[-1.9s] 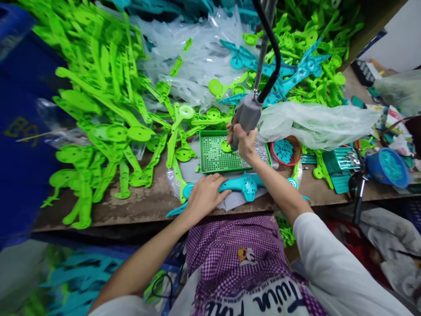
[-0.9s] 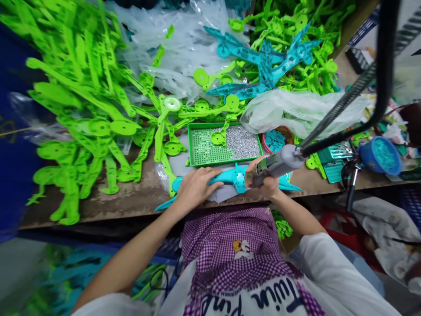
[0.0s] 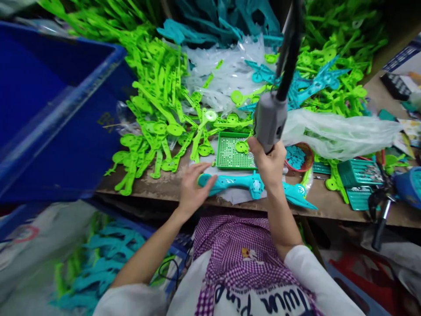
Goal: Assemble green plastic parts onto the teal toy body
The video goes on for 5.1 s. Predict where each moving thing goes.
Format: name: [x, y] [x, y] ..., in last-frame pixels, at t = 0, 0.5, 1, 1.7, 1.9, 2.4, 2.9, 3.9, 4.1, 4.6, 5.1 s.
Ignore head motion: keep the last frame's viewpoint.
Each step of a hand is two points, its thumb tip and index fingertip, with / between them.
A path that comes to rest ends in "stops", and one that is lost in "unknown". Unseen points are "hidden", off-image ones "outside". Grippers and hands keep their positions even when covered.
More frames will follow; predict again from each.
gray electric screwdriver: [269, 125] [193, 100] stops
teal toy body with green limbs: [254, 185] [256, 185] [256, 185] [257, 182] [257, 183] [249, 183] [239, 180] [238, 181] [239, 181] [240, 181] [245, 183]
left hand: [217, 176]/[213, 165] [199, 175]/[195, 178] [201, 184]/[203, 176] [211, 174]/[210, 165] [213, 176]/[215, 171] [208, 173]/[214, 179] unknown
right hand: [251, 140]/[254, 133] [217, 194]/[217, 176] [221, 194]/[221, 177] [208, 181]/[218, 182] [207, 186]/[218, 184] [209, 181]/[217, 182] [211, 172]/[220, 181] [212, 170]/[218, 179] [212, 170]/[218, 179] [211, 171]/[217, 180] [211, 175]/[221, 183]

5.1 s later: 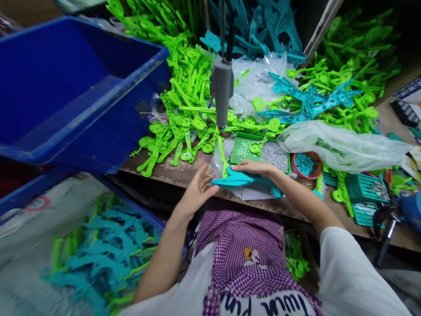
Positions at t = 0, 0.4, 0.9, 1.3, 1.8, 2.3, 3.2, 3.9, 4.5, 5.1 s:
teal toy body with green limbs: [257, 181] [267, 181] [270, 182] [266, 184] [268, 186] [267, 187] [264, 181] [266, 183] [263, 179] [267, 186]
left hand: [221, 182]/[212, 164] [228, 175]/[220, 173] [231, 177]/[228, 168] [231, 179]/[228, 171] [228, 183]/[225, 176] [227, 179]/[228, 180] [233, 166]/[232, 174] [234, 178]/[231, 179] [231, 169]/[229, 175] [226, 172]/[226, 175]
right hand: [227, 169]/[233, 178] [227, 174]/[233, 179] [241, 175]/[240, 170] [253, 153]/[248, 149] [243, 185]/[247, 178] [243, 183]/[247, 185] [235, 179]/[237, 177] [237, 181]/[238, 178] [239, 171]/[238, 175] [237, 179]/[242, 182]

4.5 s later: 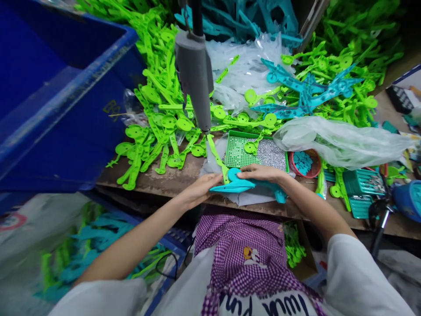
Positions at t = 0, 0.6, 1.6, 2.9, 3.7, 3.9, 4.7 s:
teal toy body with green limbs: [262, 183] [266, 192] [275, 193] [258, 182] [260, 180] [258, 180] [263, 185]
left hand: [226, 176]/[224, 182] [221, 181]/[221, 181] [234, 193]/[227, 188] [211, 187]/[214, 183] [236, 190]/[227, 184] [230, 192]/[223, 182] [237, 172]/[233, 172]
right hand: [235, 177]/[235, 180] [233, 186]/[239, 187] [250, 189]/[248, 184] [240, 177]/[242, 181] [239, 170]/[242, 176] [240, 170]/[242, 177] [242, 182]/[240, 183]

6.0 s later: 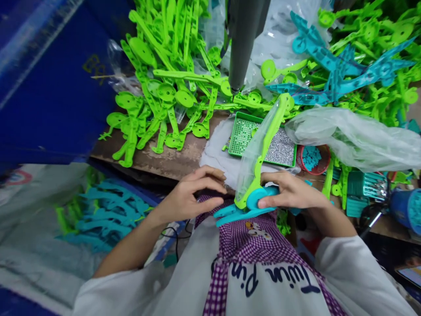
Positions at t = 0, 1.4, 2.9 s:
teal toy body with green limbs: [280, 197] [274, 195] [271, 200]
left hand: [223, 200]/[226, 194] [223, 216]/[231, 208] [235, 203]/[257, 199]
right hand: [257, 207]/[255, 194] [244, 202]/[240, 190] [244, 204]/[231, 188]

